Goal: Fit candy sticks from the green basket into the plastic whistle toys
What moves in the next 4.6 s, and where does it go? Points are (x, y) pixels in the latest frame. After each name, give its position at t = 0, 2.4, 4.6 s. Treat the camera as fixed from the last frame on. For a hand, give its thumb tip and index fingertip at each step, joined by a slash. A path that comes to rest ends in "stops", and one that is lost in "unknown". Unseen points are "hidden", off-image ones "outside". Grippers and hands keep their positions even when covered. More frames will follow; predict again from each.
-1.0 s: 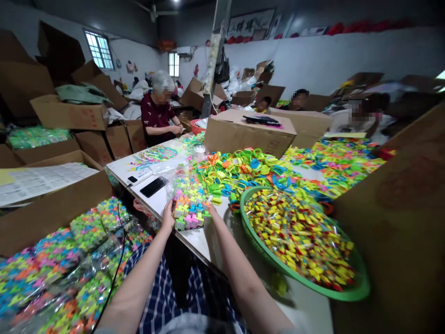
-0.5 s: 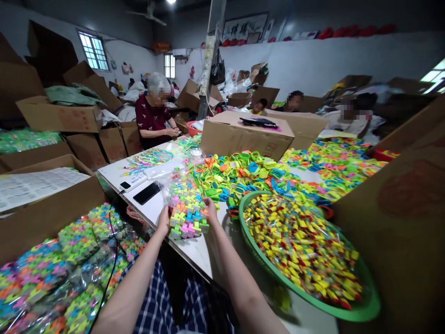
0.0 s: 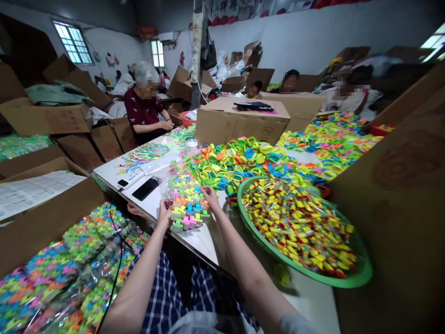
clear bag of colorful whistle toys: (186, 201) (186, 204) (195, 209)
right hand: (201, 189)/(203, 190) (199, 214)/(196, 214) (209, 236)/(208, 222)

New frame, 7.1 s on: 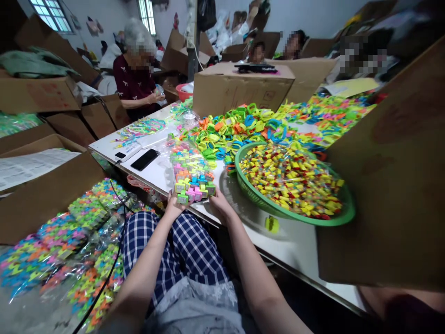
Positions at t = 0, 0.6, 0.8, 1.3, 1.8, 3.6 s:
left hand: (191, 201)/(187, 191) (185, 195)/(182, 190) (184, 194)/(180, 190) (177, 194)/(176, 189) (177, 190)/(176, 185) (165, 179)/(168, 183)
right hand: (206, 194)/(204, 183) (202, 194)/(203, 190) (203, 193)/(204, 189) (206, 189)/(205, 186) (207, 185)/(207, 188) (205, 181)/(207, 189)

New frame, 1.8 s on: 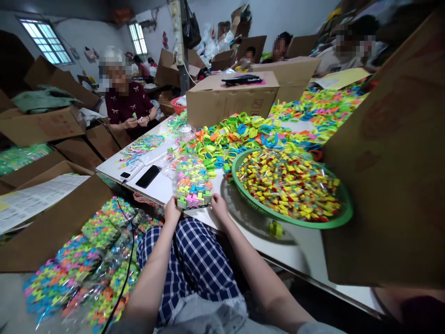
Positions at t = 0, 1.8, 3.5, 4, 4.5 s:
clear bag of colorful whistle toys: (192, 183) (187, 184) (186, 163) (178, 198) (192, 206)
left hand: (181, 205)/(180, 201) (169, 196)/(173, 199) (165, 138)/(164, 139) (149, 198)/(160, 201) (173, 224)/(176, 218)

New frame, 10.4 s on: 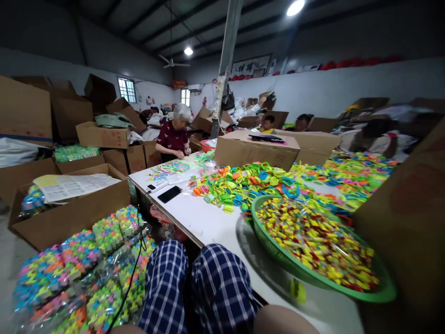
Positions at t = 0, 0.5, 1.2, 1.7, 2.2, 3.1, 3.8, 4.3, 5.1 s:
yellow plastic whistle toy: (228, 209) (228, 209) (229, 208) (225, 222) (220, 221) (208, 220) (214, 230) (205, 223) (204, 229)
green whistle toy with candy stick: hidden hidden (210, 197) (210, 197) (210, 197) (217, 206) (219, 210) stops

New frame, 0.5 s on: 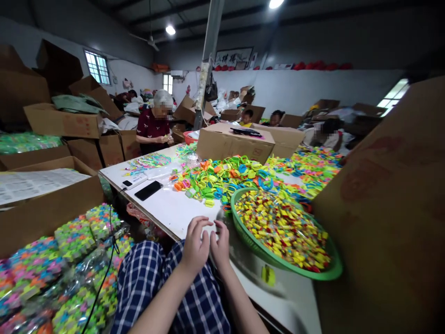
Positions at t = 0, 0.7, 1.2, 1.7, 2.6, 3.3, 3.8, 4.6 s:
yellow plastic whistle toy: (209, 202) (210, 202) (206, 217) (201, 217) (189, 217) (193, 232) (183, 226) (182, 233)
green whistle toy with candy stick: hidden (191, 192) (191, 192) (191, 192) (198, 202) (199, 207) stops
left hand: (206, 231)/(213, 227) (196, 221)/(199, 220) (195, 218)/(196, 216) unknown
right hand: (215, 232)/(215, 223) (211, 207)/(211, 200) (209, 216)/(204, 216) (201, 219)/(199, 211) (205, 211)/(203, 208) (253, 220)/(252, 220) (256, 221)/(261, 223) (244, 210)/(242, 206)

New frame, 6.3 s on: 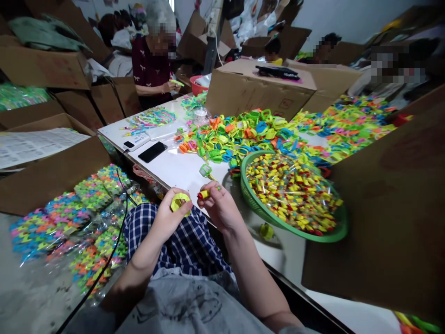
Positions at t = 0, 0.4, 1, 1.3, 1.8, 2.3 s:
yellow plastic whistle toy: (181, 202) (180, 204) (183, 209) (183, 211) (184, 213) (190, 223)
red candy stick with yellow wrapper: (204, 195) (202, 194) (199, 200) (198, 203) (197, 206) (204, 215)
left hand: (191, 200)/(185, 197) (191, 202)/(180, 197) (201, 212)/(193, 210) (202, 215)/(193, 212) (199, 218)/(194, 217) (208, 224)/(199, 224)
right hand: (211, 188)/(205, 191) (206, 193)/(203, 191) (203, 191)/(198, 194) (202, 193)/(196, 196) (200, 197)/(194, 201) (210, 213)/(207, 210)

